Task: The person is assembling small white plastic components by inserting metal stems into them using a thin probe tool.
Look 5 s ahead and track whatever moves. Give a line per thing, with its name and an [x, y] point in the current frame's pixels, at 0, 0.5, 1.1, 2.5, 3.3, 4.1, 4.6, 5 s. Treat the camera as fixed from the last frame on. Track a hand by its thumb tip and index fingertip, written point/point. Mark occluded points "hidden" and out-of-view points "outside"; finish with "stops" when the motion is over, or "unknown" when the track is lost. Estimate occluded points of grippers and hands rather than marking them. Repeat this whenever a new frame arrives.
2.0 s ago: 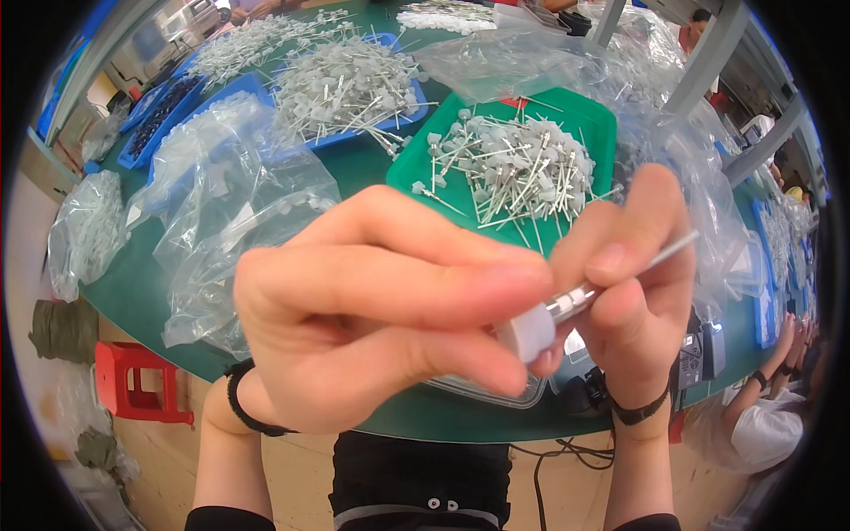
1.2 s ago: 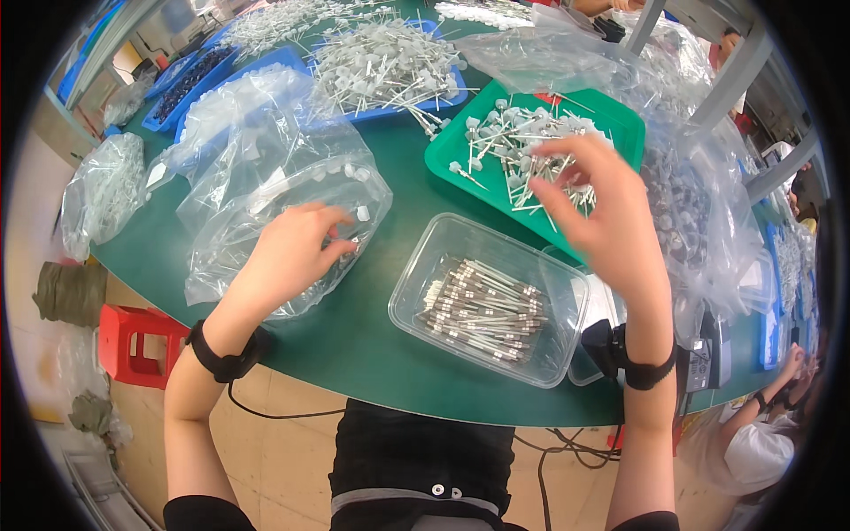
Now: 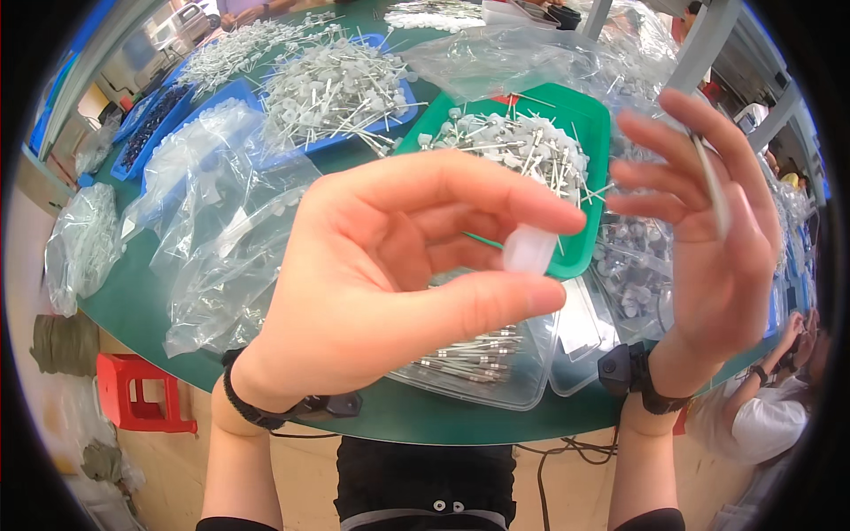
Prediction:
white plastic cap: [529, 251] [525, 284] [539, 285] [542, 324] [537, 327] [543, 338] stops
metal stem with white tube: [711, 179] [670, 263] [656, 263] [643, 324] [645, 331] [676, 317] [675, 311] [675, 333]
left hand: [531, 306]/[543, 203] [508, 313]/[523, 261] [524, 334]/[531, 247] [519, 347]/[514, 291] [505, 340]/[510, 293] [541, 357]/[506, 300] [526, 353]/[515, 323] [531, 351]/[508, 298]
right hand: [719, 151]/[678, 87] [735, 233]/[632, 203] [725, 267]/[646, 225] [682, 404]/[659, 306] [641, 413]/[636, 318] [658, 406]/[638, 298] [651, 397]/[629, 306] [631, 406]/[620, 310]

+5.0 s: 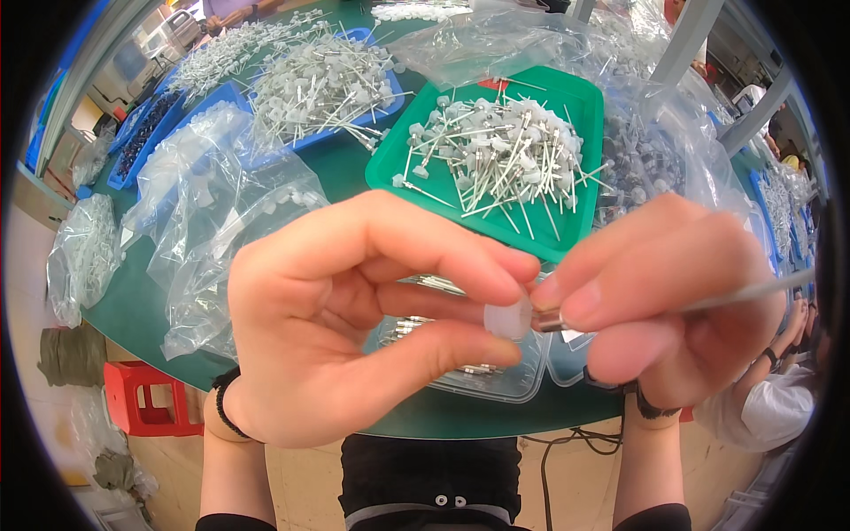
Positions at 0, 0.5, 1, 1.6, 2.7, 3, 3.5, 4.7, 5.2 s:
white plastic cap: [507, 319] [489, 266] [494, 295] hidden hidden [502, 304] [471, 149] hidden hidden
metal stem with white tube: [657, 308] [619, 262] [600, 298] [589, 290] [576, 305] [588, 273] [544, 134] hidden hidden
left hand: [504, 332]/[472, 276] [500, 323]/[440, 244] [449, 309]/[468, 292] [458, 337]/[458, 301] [471, 330]/[471, 301] [463, 336]/[427, 290] [329, 232]/[345, 215] [282, 222]/[285, 198] [311, 250]/[290, 244]
right hand: [608, 391]/[597, 286] [598, 333]/[608, 230] [551, 417]/[590, 276] [548, 411]/[584, 281] [593, 394]/[602, 272] [659, 313]/[599, 233] [533, 133]/[511, 131] [475, 342]/[464, 332] [477, 338]/[470, 323]

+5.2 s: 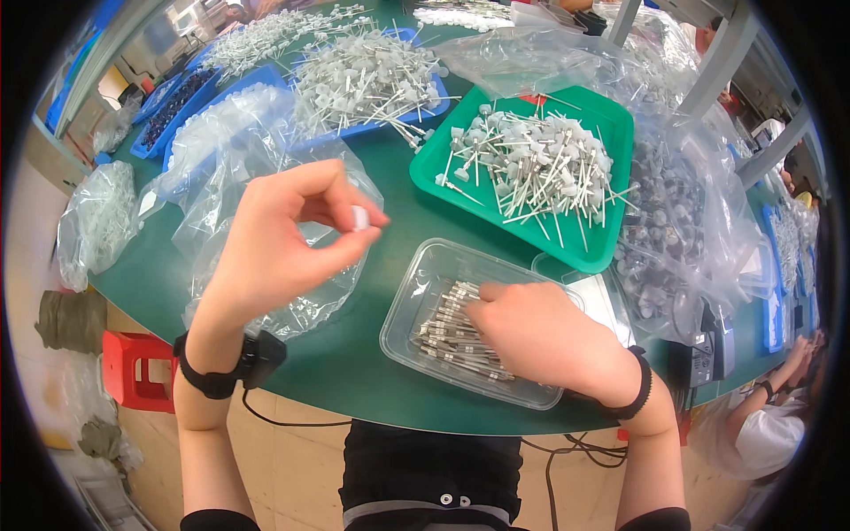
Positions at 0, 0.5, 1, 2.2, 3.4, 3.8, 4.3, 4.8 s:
white plastic cap: [360, 218] [597, 208] [554, 183] [590, 260] [577, 288] [577, 293] [579, 281] [574, 285]
metal stem with white tube: hidden hidden [698, 142] [695, 276] [684, 301] [688, 300] [693, 288] [696, 289]
left hand: [362, 234]/[343, 225] [590, 213]/[593, 192] [552, 224]/[559, 142] [593, 327]/[561, 202] [562, 324]/[569, 262] [569, 323]/[565, 269] [602, 297]/[566, 240] [568, 308]/[565, 262]
right hand: [503, 337]/[499, 322] [494, 338]/[477, 317] [704, 143]/[661, 93] [747, 313]/[701, 241] [657, 363]/[661, 282] [655, 354]/[665, 281] [682, 364]/[665, 262] [676, 377]/[644, 272]

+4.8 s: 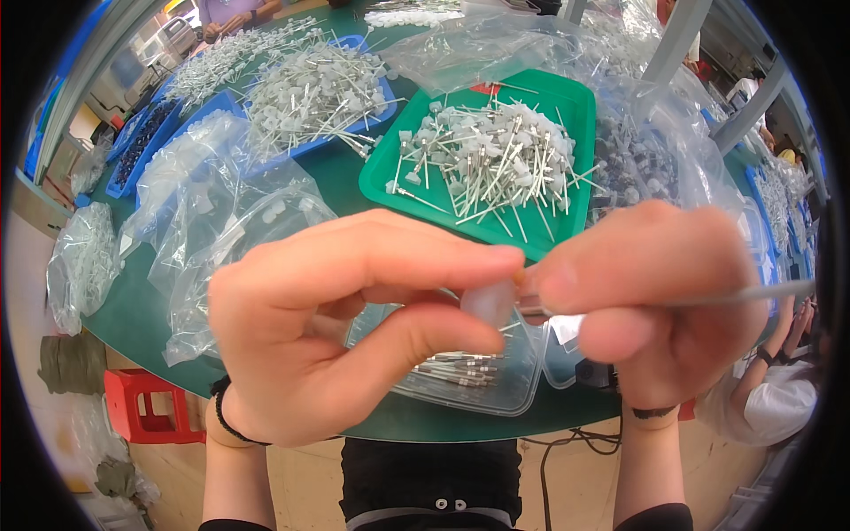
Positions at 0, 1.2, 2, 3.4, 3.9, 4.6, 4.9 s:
white plastic cap: [489, 303] [486, 359] [479, 367] hidden hidden hidden hidden
metal stem with white tube: [644, 301] [614, 344] [565, 280] hidden hidden hidden hidden
white plastic cap: hidden hidden hidden hidden [260, 237] [428, 222] [408, 237]
metal stem with white tube: hidden hidden hidden hidden hidden [557, 229] [530, 237]
left hand: [483, 331]/[476, 277] [502, 406]/[460, 308] [425, 371]/[473, 320] [267, 220]/[260, 191] [287, 235]/[289, 226] [420, 260]/[399, 191] [407, 271]/[396, 221]
right hand: [608, 424]/[577, 281] [618, 428]/[613, 290] [643, 285]/[550, 251] [451, 325]/[450, 311] [464, 333]/[452, 323] [563, 258]/[556, 140] [563, 246]/[545, 140]

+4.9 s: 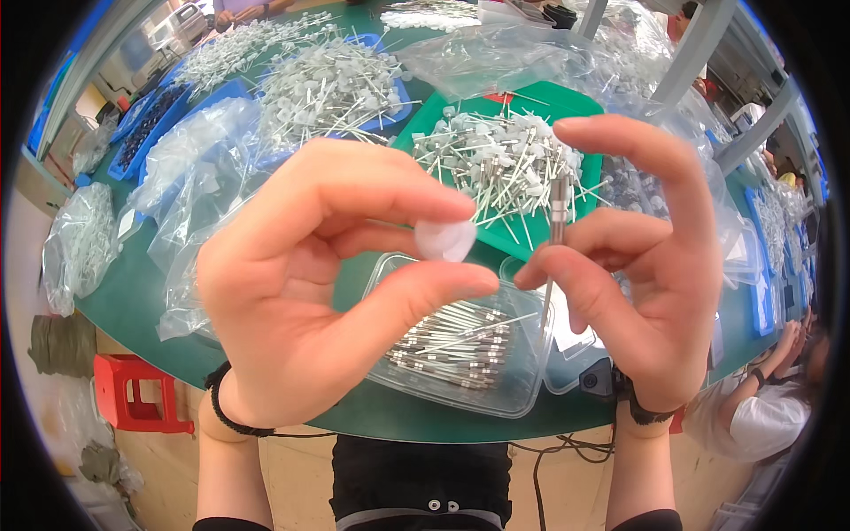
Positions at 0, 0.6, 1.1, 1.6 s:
white plastic cap: [445, 238] [504, 259] [525, 289] [521, 293]
metal stem with white tube: [555, 246] [644, 199] [652, 255] [650, 290]
left hand: [438, 271]/[439, 221] [479, 299]/[484, 225] [492, 342]/[510, 258] [499, 360]/[511, 257]
right hand: [583, 255]/[576, 158] [632, 182]/[571, 191] [694, 274]/[646, 218] [656, 356]/[642, 261]

